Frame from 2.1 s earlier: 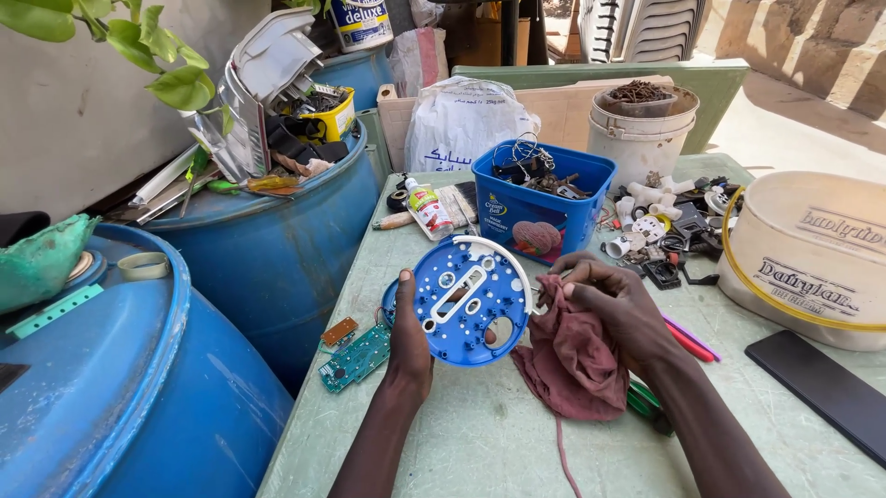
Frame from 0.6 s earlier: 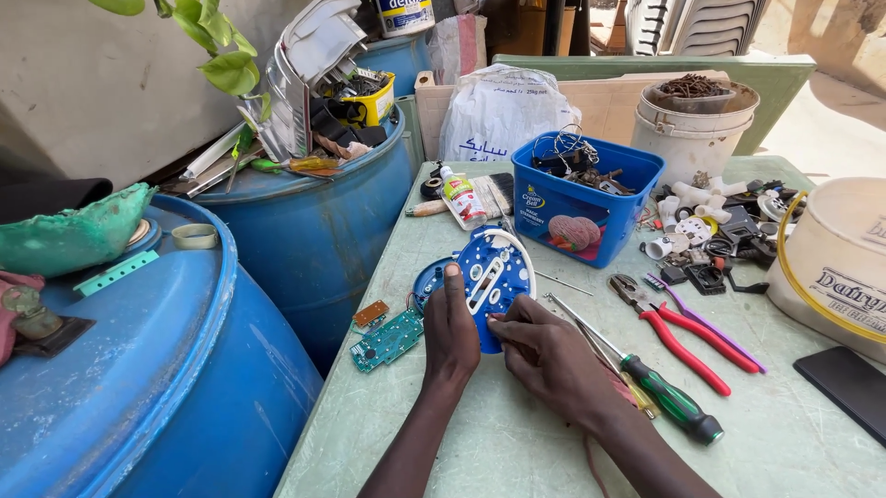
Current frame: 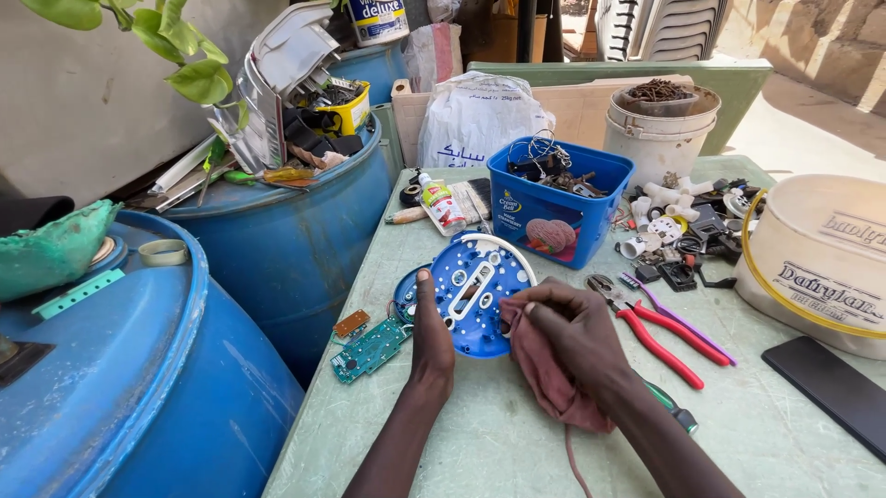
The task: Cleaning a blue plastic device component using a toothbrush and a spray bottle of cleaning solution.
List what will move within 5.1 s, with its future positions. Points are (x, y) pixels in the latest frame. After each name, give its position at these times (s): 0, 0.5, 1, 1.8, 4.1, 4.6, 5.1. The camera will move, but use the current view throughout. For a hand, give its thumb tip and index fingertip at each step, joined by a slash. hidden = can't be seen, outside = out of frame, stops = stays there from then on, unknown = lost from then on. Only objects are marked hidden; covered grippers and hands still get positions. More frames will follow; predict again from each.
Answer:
round blue and white plastic device casing: (479, 293) (481, 293) (495, 294) (501, 284) hidden (539, 319) (528, 319)
maroon cloth rag: (548, 371) (605, 389) (539, 368) (525, 401) (560, 294) (561, 323) (567, 345)
left hand: (419, 267)/(473, 279) (425, 273)/(470, 278) (444, 275)/(492, 279) (462, 282)/(513, 277) unknown
right hand: (527, 314)/(503, 304) (491, 328)/(488, 320) (516, 297)/(505, 282) (495, 324)/(475, 315) (560, 268)/(555, 250) (564, 281)/(544, 268) (567, 286)/(549, 272)

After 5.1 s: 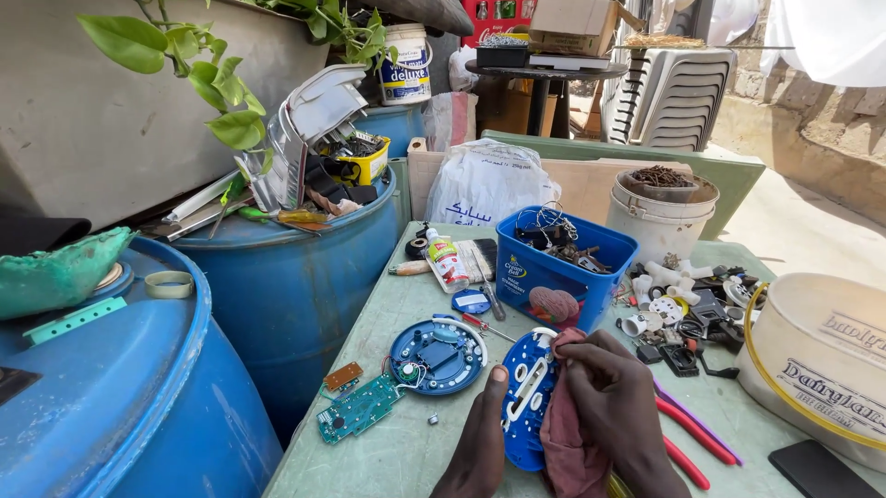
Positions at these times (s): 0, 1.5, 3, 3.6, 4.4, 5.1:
round blue and white plastic device casing: (529, 396) (479, 355) (468, 347) (460, 345) (468, 348) (468, 353)
maroon cloth rag: (568, 429) (539, 444) (516, 464) (514, 464) (542, 440) (526, 454)
left hand: (497, 363)/(506, 379) (473, 368)/(464, 349) (459, 363)/(444, 340) (450, 363)/(434, 339) (455, 362)/(441, 333) (456, 368)/(442, 344)
right hand: (570, 365)/(552, 347) (541, 370)/(537, 338) (516, 389)/(515, 387) (501, 385)/(506, 381) (549, 366)/(551, 351) (521, 381)/(520, 382)

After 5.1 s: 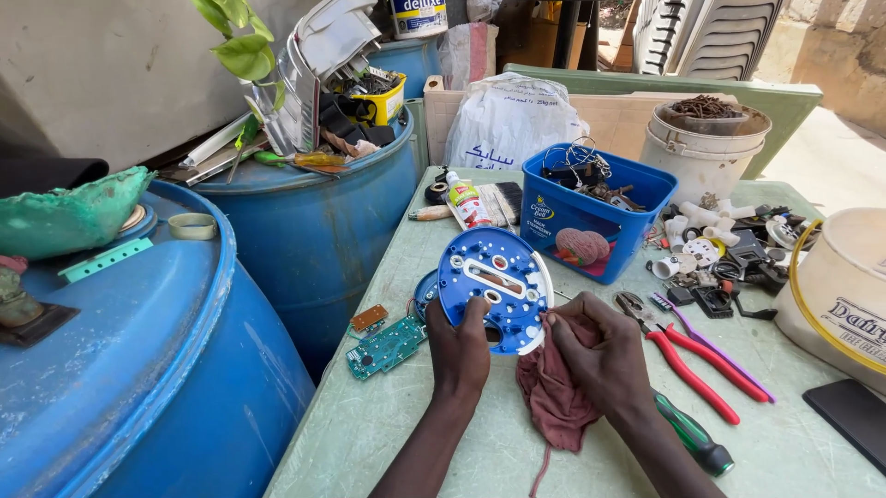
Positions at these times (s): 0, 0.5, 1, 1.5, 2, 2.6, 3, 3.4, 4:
round blue and white plastic device casing: (494, 290) (497, 290) (571, 285) (524, 307) (526, 320) (521, 312) (518, 291) (492, 265) (648, 378)
maroon cloth rag: (554, 387) (566, 381) (568, 382) (588, 314) (542, 305) (553, 327) (535, 309) (531, 374) (548, 354)
left hand: (482, 304)/(466, 282) (484, 304)/(472, 278) (528, 288)/(494, 257) (495, 282)/(537, 273) (514, 289)/(542, 261) (515, 293)/(531, 260) (483, 281)/(537, 264) (457, 264)/(475, 236) (603, 463)/(617, 416)
right hand: (549, 318)/(547, 319) (573, 309)/(570, 303) (592, 300)/(602, 282) (612, 260)/(622, 226) (544, 262)/(548, 220) (561, 214)/(548, 248) (525, 338)/(547, 278) (566, 279)/(552, 261) (615, 433)/(700, 310)

